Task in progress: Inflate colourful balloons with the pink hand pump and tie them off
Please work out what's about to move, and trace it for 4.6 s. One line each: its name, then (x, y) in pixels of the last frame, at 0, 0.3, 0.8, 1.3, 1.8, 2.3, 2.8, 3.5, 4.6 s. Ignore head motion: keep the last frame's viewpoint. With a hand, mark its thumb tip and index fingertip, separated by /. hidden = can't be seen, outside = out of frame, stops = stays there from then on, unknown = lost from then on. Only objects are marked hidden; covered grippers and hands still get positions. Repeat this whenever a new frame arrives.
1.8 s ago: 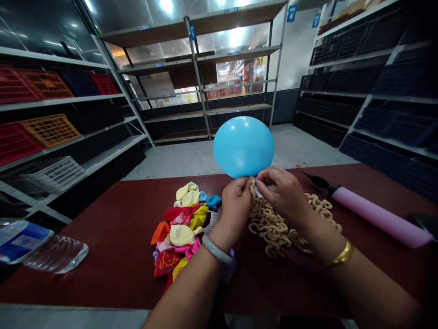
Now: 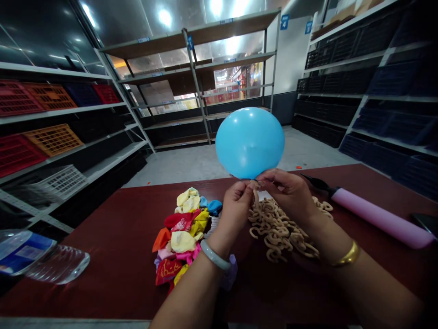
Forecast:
light blue balloon: (250, 143) (249, 143) (249, 142) (248, 145) (243, 140) (251, 143) (248, 137) (246, 130) (234, 137)
left hand: (255, 184)/(258, 190) (258, 187)/(260, 195) (255, 187)/(257, 195) (258, 187)/(258, 198) (259, 186)/(256, 191) (257, 187)/(253, 197) (254, 186)/(257, 194) (251, 186)/(252, 198) (253, 183)/(251, 195)

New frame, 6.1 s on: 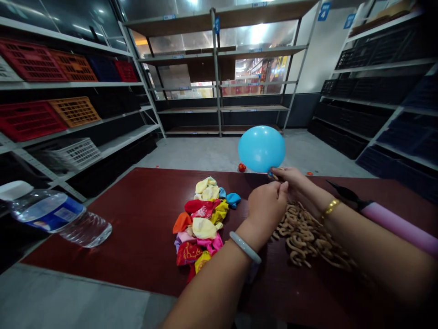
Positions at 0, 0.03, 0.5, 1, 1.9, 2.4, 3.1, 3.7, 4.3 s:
light blue balloon: (261, 149) (259, 150) (230, 158) hidden hidden hidden hidden hidden hidden
light blue balloon: (233, 199) (233, 199) (233, 199) (246, 192) (273, 178) (240, 170) (227, 172) (239, 166) (238, 170)
pink hand pump: (393, 224) (393, 224) (393, 224) (393, 224) hidden hidden (305, 197) (309, 197) (308, 198)
left hand: (288, 184)/(287, 197) (289, 184)/(287, 197) (296, 184)/(294, 196) (277, 174)/(275, 177) (292, 181)/(297, 182) (245, 165)/(250, 166) (239, 161)/(245, 166) (250, 162)/(255, 164) (259, 164)/(262, 167)

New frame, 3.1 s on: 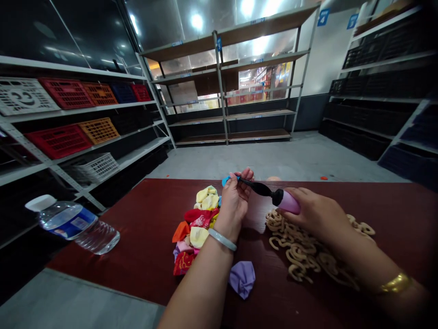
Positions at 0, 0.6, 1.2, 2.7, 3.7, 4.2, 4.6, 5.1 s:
light blue balloon: (227, 181) (239, 175) (237, 178) (239, 178) (230, 186) (198, 190) (193, 184) (218, 190)
pink hand pump: (301, 207) (308, 206) (307, 207) (314, 205) (300, 213) (285, 220) (290, 220) (296, 219)
left hand: (233, 171)/(239, 175) (242, 172)/(248, 173) (251, 174)/(255, 176) (258, 177)/(257, 177) (246, 177)/(248, 187) (217, 169)/(223, 188) (208, 169)/(216, 189) (243, 177)/(254, 198)
right hand: (281, 209)/(282, 190) (283, 208)/(284, 189) (282, 208)/(284, 190) (287, 207)/(286, 188) (278, 213)/(279, 193) (272, 224)/(271, 202) unknown

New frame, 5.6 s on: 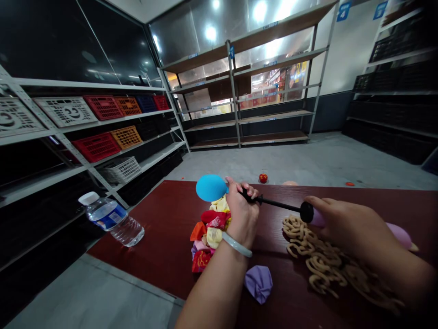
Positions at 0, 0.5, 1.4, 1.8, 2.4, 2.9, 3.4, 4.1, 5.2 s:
light blue balloon: (211, 188) (236, 187) (235, 185) (204, 179) (221, 183) (213, 186) (218, 182) (228, 192) (215, 181)
pink hand pump: (342, 223) (323, 226) (327, 227) (341, 220) (327, 223) (339, 223) (331, 222) (331, 227) (330, 220)
left hand: (230, 176)/(240, 191) (259, 180)/(269, 200) (263, 180)/(272, 201) (227, 170)/(238, 187) (247, 175)/(260, 195) (241, 177)/(252, 195) (246, 175)/(257, 193) (263, 185)/(275, 204) (254, 179)/(264, 197)
right hand: (313, 220)/(305, 201) (295, 221)/(298, 206) (296, 223)/(300, 209) (311, 215)/(308, 198) (298, 219)/(298, 202) (308, 219)/(307, 201) (301, 218)/(302, 204) (302, 220)/(301, 204) (301, 217)/(301, 198)

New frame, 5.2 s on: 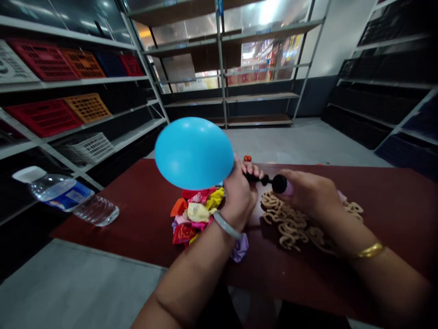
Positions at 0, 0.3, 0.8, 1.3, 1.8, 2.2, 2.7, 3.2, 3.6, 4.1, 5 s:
light blue balloon: (194, 154) (168, 153) (209, 160) (165, 154) (202, 160) (159, 151) (201, 159) (147, 154) (191, 159) (166, 153) (186, 149)
pink hand pump: (302, 191) (321, 181) (304, 196) (313, 186) (302, 193) (320, 181) (312, 190) (323, 182) (315, 189) stops
left hand: (237, 152)/(245, 171) (206, 147)/(219, 162) (244, 160)/(252, 176) (207, 144)/(219, 162) (244, 154)/(253, 174) (209, 142)/(217, 159) (250, 157)/(257, 174) (208, 143)/(217, 160) (239, 154)/(246, 171) (217, 146)/(224, 163) (236, 151)/(243, 169)
right hand: (278, 190)/(280, 173) (291, 180)/(295, 166) (277, 193)/(279, 177) (287, 185)/(289, 170) (273, 191)/(278, 176) (291, 181)/(293, 166) (281, 188)/(288, 179) (291, 182)/(295, 168) (284, 188)/(290, 177) (285, 187)/(288, 173) (283, 189)/(286, 177)

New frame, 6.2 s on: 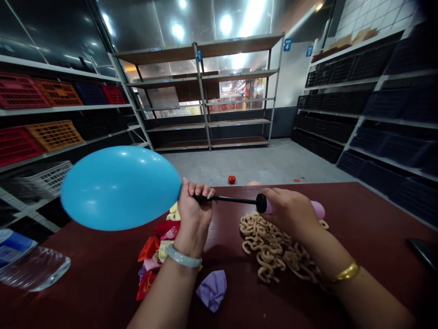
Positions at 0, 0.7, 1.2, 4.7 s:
light blue balloon: (121, 187) (154, 204) (163, 191) (246, 149)
pink hand pump: (287, 207) (279, 219) (268, 220) (351, 226)
left hand: (188, 177)/(193, 194) (218, 189)/(226, 207) (212, 186)/(218, 202) (244, 191)/(243, 207)
right hand: (263, 209)/(262, 195) (249, 218)/(253, 205) (246, 221)/(235, 199) (252, 198)/(253, 199)

